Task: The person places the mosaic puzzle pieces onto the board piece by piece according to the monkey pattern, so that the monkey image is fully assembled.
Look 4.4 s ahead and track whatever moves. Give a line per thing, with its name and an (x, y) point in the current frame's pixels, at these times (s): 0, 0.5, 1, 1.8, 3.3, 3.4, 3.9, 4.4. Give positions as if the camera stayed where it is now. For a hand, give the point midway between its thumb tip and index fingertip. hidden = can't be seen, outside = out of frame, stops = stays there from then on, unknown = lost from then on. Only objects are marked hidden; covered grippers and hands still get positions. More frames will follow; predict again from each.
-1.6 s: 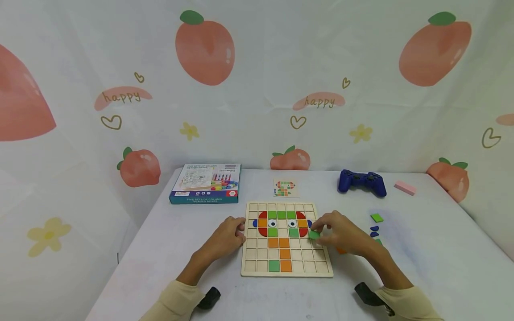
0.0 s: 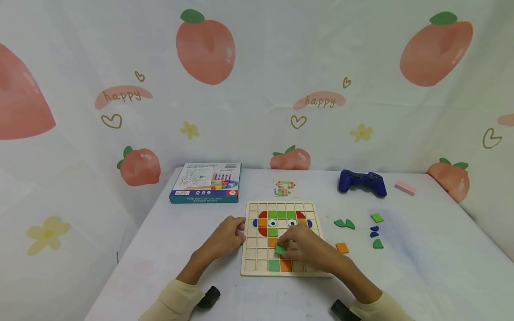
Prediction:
right hand: (276, 253) (273, 256) (274, 256) (274, 255) (355, 239) (359, 240) (374, 246) (378, 250)

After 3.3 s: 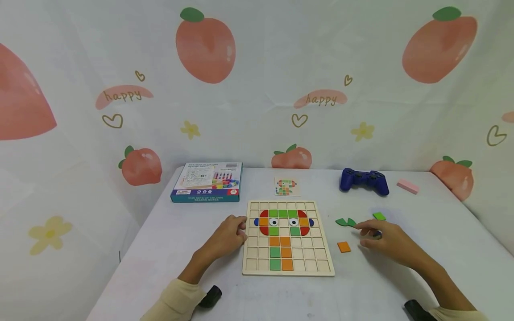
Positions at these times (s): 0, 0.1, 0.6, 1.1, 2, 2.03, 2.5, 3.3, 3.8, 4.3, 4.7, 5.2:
green quarter-circle tile: (380, 243) (380, 243) (380, 243) (382, 247) (358, 245) (355, 244) (328, 241) (301, 247) (297, 251) stops
right hand: (356, 239) (361, 239) (376, 245) (380, 249) (356, 249) (354, 249) (326, 245) (296, 251) (292, 254) (291, 253) (300, 230) (330, 213)

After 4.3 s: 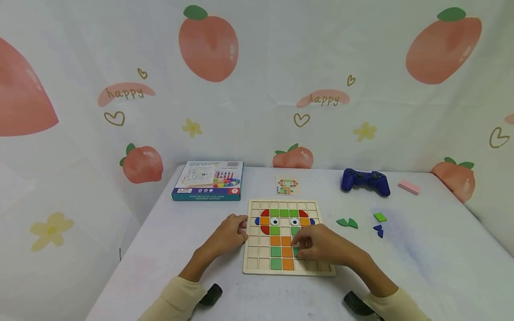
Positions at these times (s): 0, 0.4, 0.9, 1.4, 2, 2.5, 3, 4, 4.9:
lime green square tile: (380, 217) (380, 217) (380, 217) (380, 217) (380, 217) (380, 217) (382, 218) (352, 210) (313, 222)
right hand: (292, 252) (301, 230) (331, 213) (359, 210) (378, 215) (381, 217) (383, 219) (350, 212) (312, 225)

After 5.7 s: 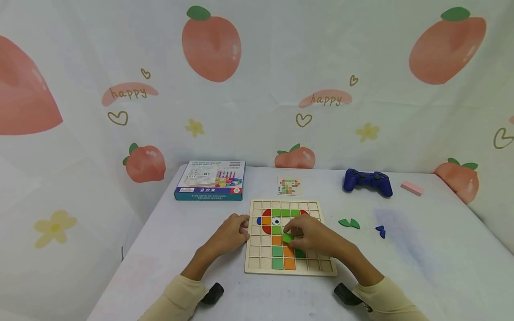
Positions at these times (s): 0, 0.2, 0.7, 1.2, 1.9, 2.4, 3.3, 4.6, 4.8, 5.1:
lime green square tile: (287, 238) (280, 242) (268, 247) (266, 249) stops
right hand: (284, 241) (277, 245) (264, 252) (262, 253) (265, 249) (288, 227) (335, 216) (351, 225) stops

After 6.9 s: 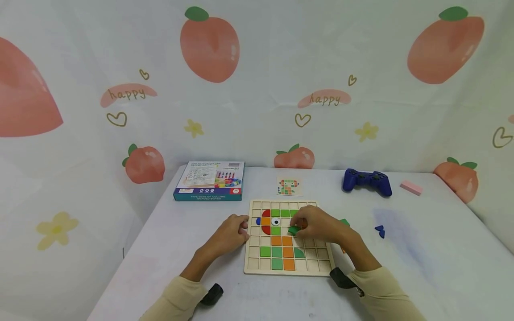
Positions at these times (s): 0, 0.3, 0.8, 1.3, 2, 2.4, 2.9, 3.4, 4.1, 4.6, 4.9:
green quarter-circle tile: (294, 230) (283, 231) (271, 235) (265, 239) stops
right hand: (291, 234) (280, 236) (267, 239) (262, 244) (263, 244) (277, 237) (307, 240) (331, 246) (344, 254) stops

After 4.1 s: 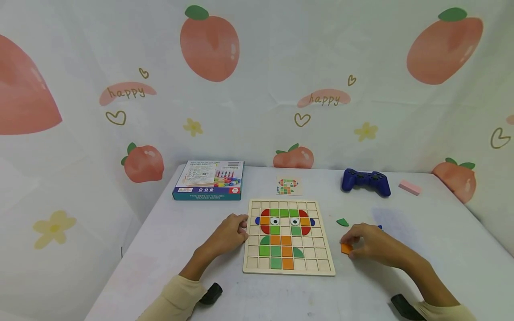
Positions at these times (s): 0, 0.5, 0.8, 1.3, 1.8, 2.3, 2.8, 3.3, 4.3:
orange square tile: (346, 248) (347, 249) (345, 247) (331, 243) (308, 241) (284, 241) (267, 252) (264, 260) (264, 262)
right hand: (343, 254) (344, 254) (342, 253) (328, 248) (306, 244) (282, 245) (264, 257) (260, 264) (270, 252)

